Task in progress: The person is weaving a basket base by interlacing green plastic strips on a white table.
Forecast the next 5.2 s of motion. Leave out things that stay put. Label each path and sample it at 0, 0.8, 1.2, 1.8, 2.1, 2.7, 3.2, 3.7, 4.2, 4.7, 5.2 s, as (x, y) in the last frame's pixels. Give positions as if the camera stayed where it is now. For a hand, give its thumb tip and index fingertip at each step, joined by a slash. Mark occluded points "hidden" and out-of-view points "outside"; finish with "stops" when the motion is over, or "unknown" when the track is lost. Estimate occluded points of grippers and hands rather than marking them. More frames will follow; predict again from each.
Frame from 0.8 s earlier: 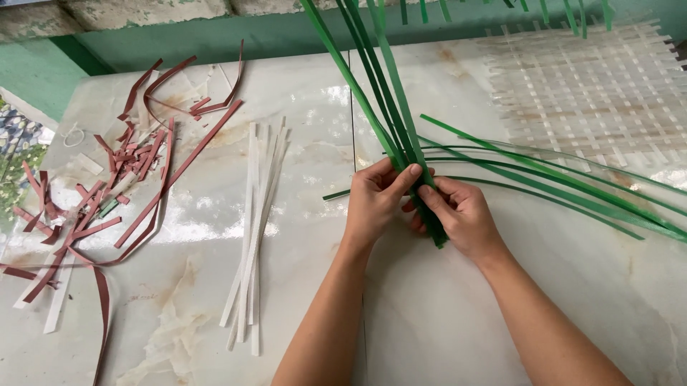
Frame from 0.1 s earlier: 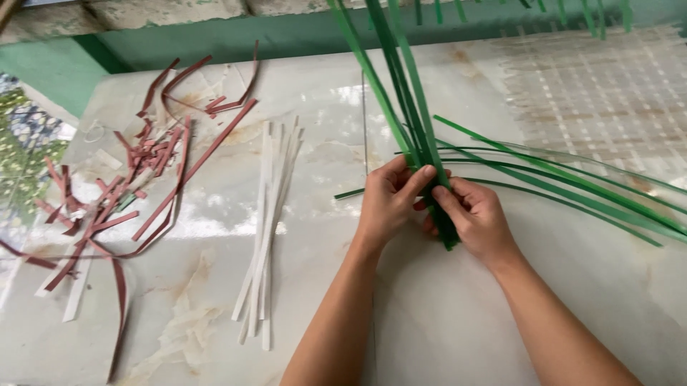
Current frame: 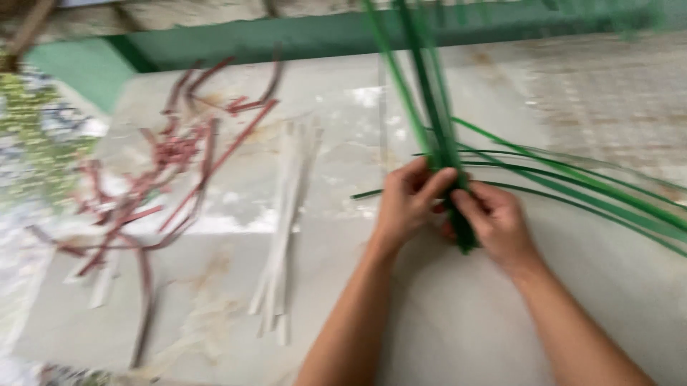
bunch of green plastic strips: (433, 127) (442, 127) (443, 124) (445, 119) (448, 129) (445, 124) (454, 124) (452, 125) (446, 122) (456, 121) (459, 128)
left hand: (447, 175)/(442, 179) (449, 173)/(433, 197) (452, 174)/(439, 190) (466, 174)/(470, 181) (458, 169)/(474, 165) (452, 174)/(461, 170) (439, 166)/(454, 160) (453, 170)/(466, 161) (448, 172)/(453, 166) (454, 180)/(454, 178) (382, 190)/(381, 176)
right hand: (449, 194)/(444, 209) (454, 193)/(446, 204) (456, 193)/(452, 213) (449, 193)/(453, 220) (448, 193)/(458, 222) (453, 191)/(457, 222) (456, 186)/(454, 216) (453, 192)/(457, 218) (453, 189)/(458, 220) (456, 201)/(463, 229) (460, 212)/(452, 227)

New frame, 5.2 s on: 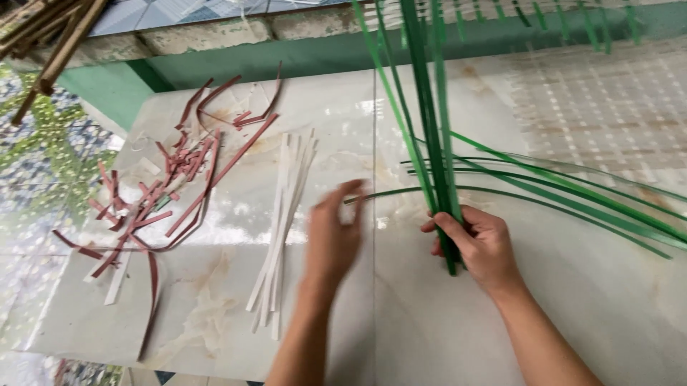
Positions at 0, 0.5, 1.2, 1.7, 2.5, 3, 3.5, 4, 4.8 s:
bunch of green plastic strips: (432, 137) (433, 140) (435, 146) (442, 146) (446, 149) stops
bunch of white plastic strips: (281, 232) (281, 232) (283, 220) (233, 180) (196, 175) (138, 202) (136, 209) (199, 210) (183, 188)
pile of red plastic strip scraps: (165, 191) (172, 182) (142, 199) (142, 199) (136, 204) (107, 222) (93, 230) (88, 238) (88, 238)
left hand: (364, 194)/(365, 182) (263, 175)/(256, 160) (302, 214)/(275, 198) (240, 170)/(248, 169) (197, 172)/(199, 168) (141, 198)/(143, 195) (148, 201)/(150, 197) (204, 220)/(196, 195) (198, 207)/(197, 204)

